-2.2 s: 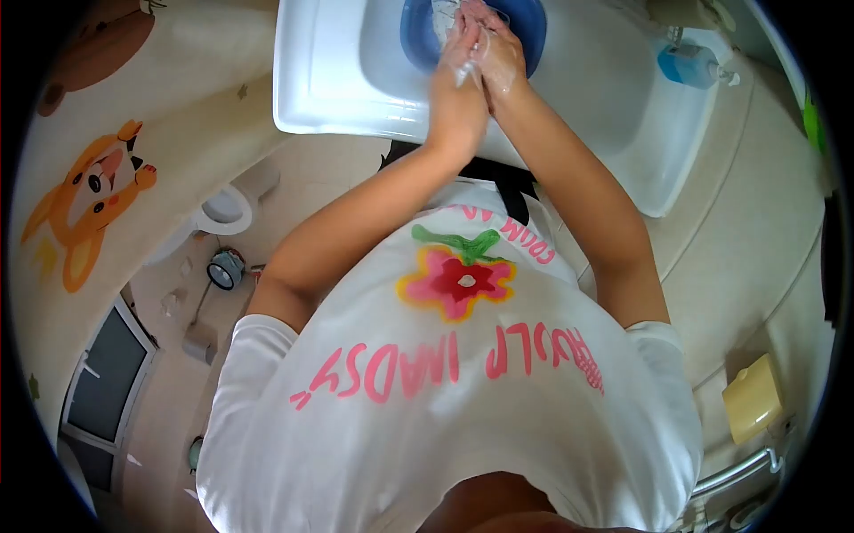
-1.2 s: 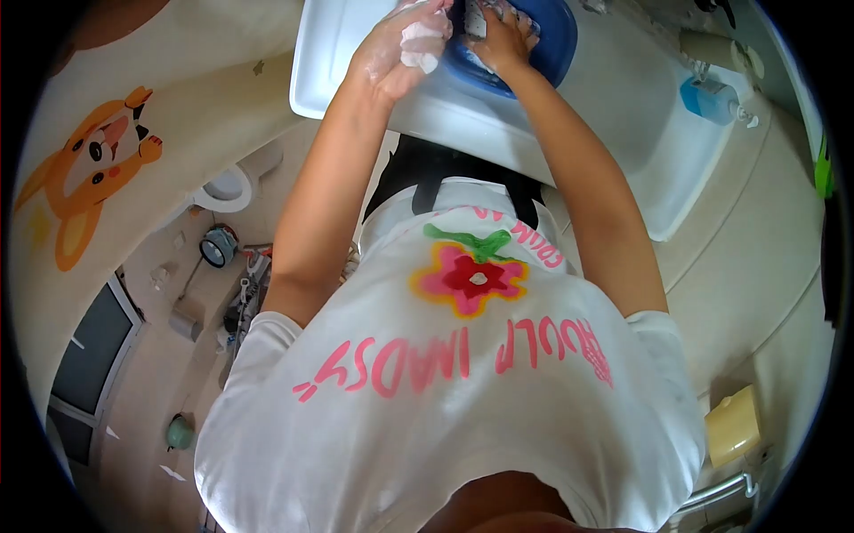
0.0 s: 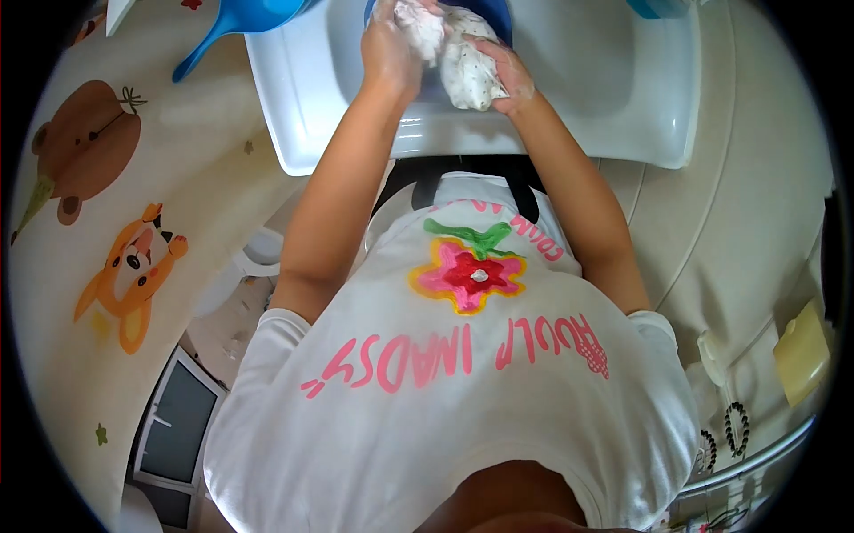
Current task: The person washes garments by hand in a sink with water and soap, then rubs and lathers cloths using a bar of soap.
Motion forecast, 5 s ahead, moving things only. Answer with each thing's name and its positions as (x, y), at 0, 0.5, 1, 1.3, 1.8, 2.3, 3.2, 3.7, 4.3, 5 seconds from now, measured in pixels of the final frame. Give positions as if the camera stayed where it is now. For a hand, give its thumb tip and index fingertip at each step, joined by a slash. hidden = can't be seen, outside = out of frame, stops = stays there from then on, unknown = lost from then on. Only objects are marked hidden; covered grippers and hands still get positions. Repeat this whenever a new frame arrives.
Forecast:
white polka-dot garment: (470, 64) (524, 80) (570, 118) (615, 211) (610, 284) (584, 269) (565, 205) (552, 213) (547, 192) (531, 154)
left hand: outside (505, 48)/(495, 15) (555, 63)/(548, 64) (621, 164)/(620, 148) (597, 263)/(616, 253) (585, 276)/(600, 248) (544, 197)/(541, 180) (559, 216)/(559, 205) (552, 178)/(554, 156) (536, 139)/(537, 142)
right hand: (479, 47)/(465, 31) (568, 41)/(514, 33) (606, 140)/(603, 117) (623, 245)/(636, 218) (592, 309)/(629, 291) (576, 286)/(594, 267) (569, 223)/(577, 219) (563, 224)/(564, 215) (554, 199)/(549, 183) (537, 164)/(536, 157)

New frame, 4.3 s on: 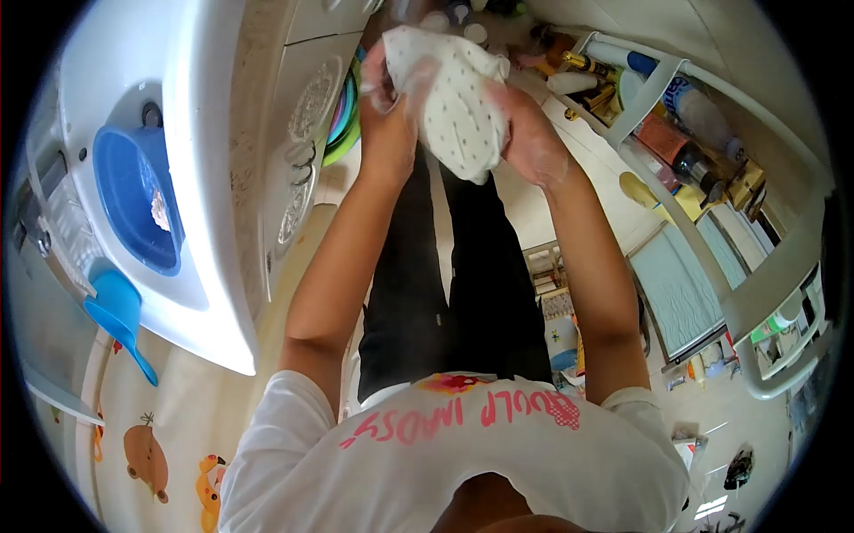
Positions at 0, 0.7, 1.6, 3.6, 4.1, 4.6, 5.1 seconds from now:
white polka-dot garment: (454, 100) (455, 52) (452, 18) hidden hidden (488, 47) (504, 57)
left hand: (433, 68)/(398, 38) (426, 34)/(441, 31) outside unknown
right hand: (484, 91)/(458, 73) (485, 48)/(479, 42) (464, 34)/(456, 16) unknown

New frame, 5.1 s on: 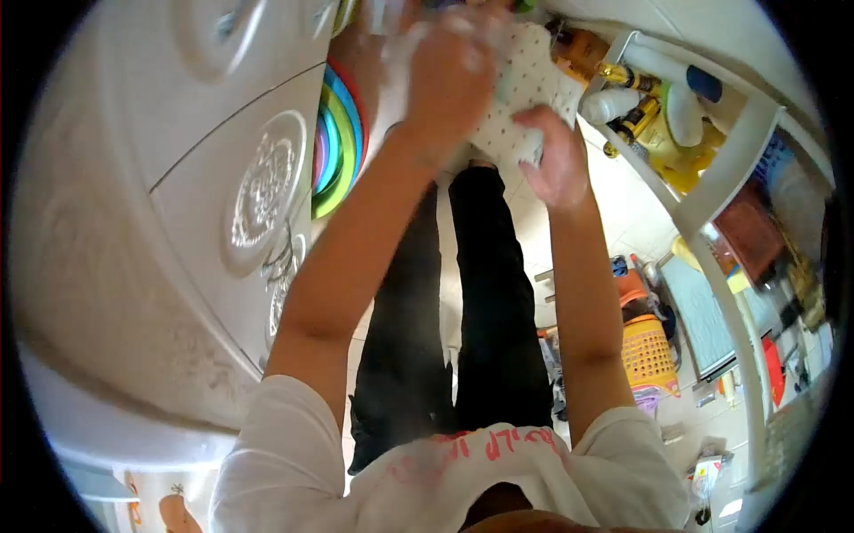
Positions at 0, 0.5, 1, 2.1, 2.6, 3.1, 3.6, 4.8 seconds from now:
white polka-dot garment: (523, 88) hidden hidden hidden hidden hidden (113, 505) (112, 493)
left hand: (478, 27)/(479, 14) outside unknown

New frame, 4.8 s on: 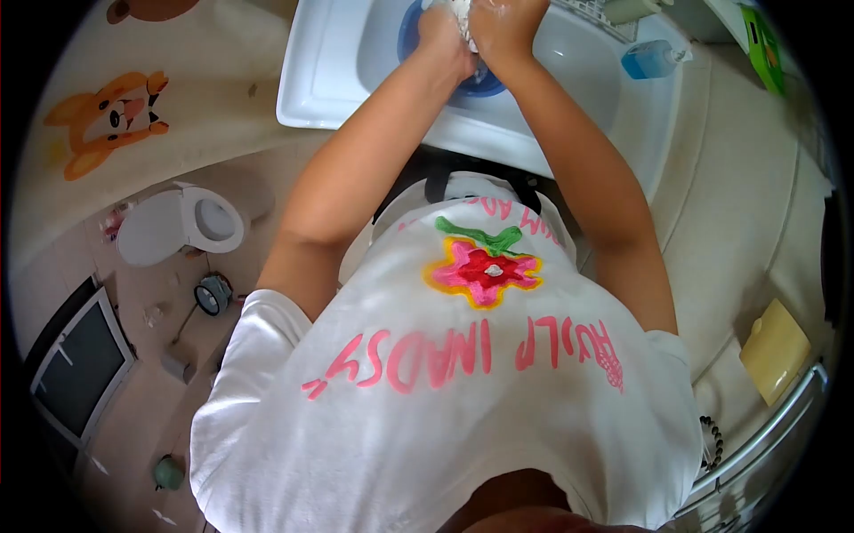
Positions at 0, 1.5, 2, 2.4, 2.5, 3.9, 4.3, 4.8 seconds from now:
white polka-dot garment: (462, 19) (486, 32) (486, 49) (484, 23) (476, 28) (500, 40) (492, 40) (483, 41)
left hand: outside outside outside (464, 11)/(489, 13) outside (481, 17)/(485, 18) (468, 18)/outside (443, 5)/(452, 6)
right hand: outside outside (464, 9)/outside outside outside outside/(508, 5) (528, 18)/(510, 9) (516, 53)/(502, 25)

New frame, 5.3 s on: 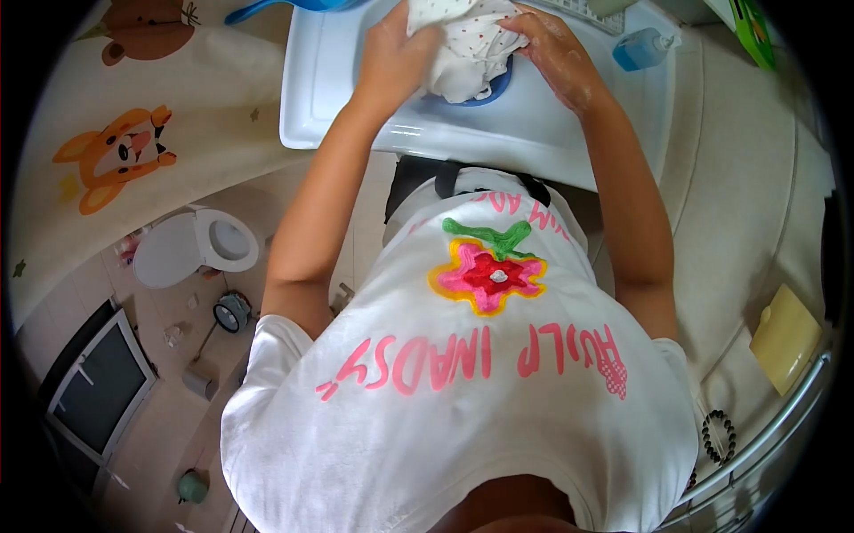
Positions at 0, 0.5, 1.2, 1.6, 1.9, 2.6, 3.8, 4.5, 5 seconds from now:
white polka-dot garment: (464, 47) (455, 40) (465, 40) (435, 45) (443, 43) (382, 45) (386, 80) (364, 74) (318, 79)
left hand: (438, 19)/(437, 19) outside (443, 2)/outside outside/(418, 6) outside (439, 25)/(459, 12) (418, 50)/(434, 32) (397, 49)/(415, 27) (349, 46)/(379, 14)
right hand: (503, 27)/(491, 19) outside (500, 3)/outside (480, 68)/(467, 63) (511, 26)/(480, 1) (442, 26)/(434, 21) (441, 19)/outside (422, 2)/outside (390, 60)/(380, 46)

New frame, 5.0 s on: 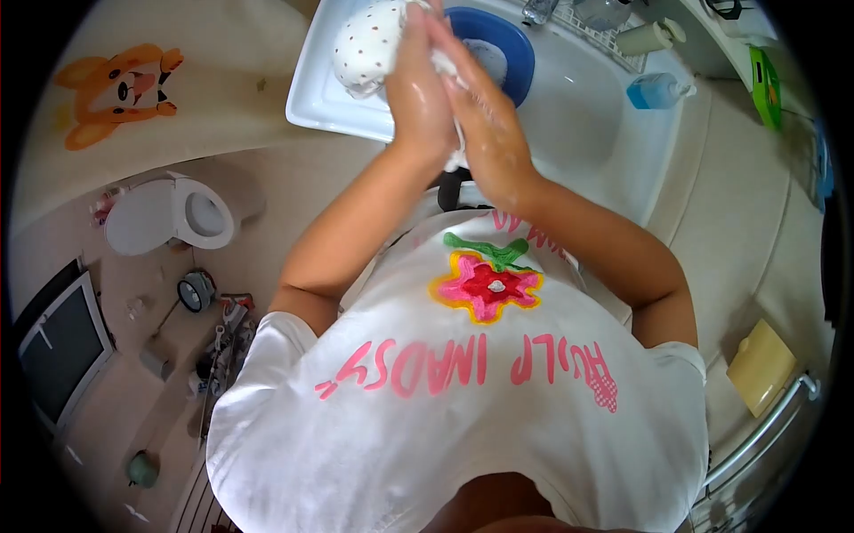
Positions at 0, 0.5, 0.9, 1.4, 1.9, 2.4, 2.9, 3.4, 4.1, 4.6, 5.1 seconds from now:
white polka-dot garment: (374, 47) (413, 63) (417, 79) (361, 46) (365, 71) (391, 68) (394, 48) (436, 90) (421, 63) (407, 65) (391, 43)
left hand: (420, 21)/(446, 2) (471, 36)/(485, 17) (460, 54)/(468, 28) (408, 24)/(423, 6) (426, 55)/(439, 32) (442, 51)/(458, 28) (445, 40)/(467, 22) (477, 66)/(482, 38) (480, 49)/(491, 30) (451, 34)/(473, 22) (450, 28)/(469, 18)
right hand: (462, 47)/(448, 31) (489, 2)/outside (470, 19)/(467, 14) (444, 66)/(425, 20) (435, 28)/outside (468, 37)/outside (479, 28)/outside (490, 4)/outside (501, 13)/outside (488, 32)/outside (475, 48)/(456, 7)

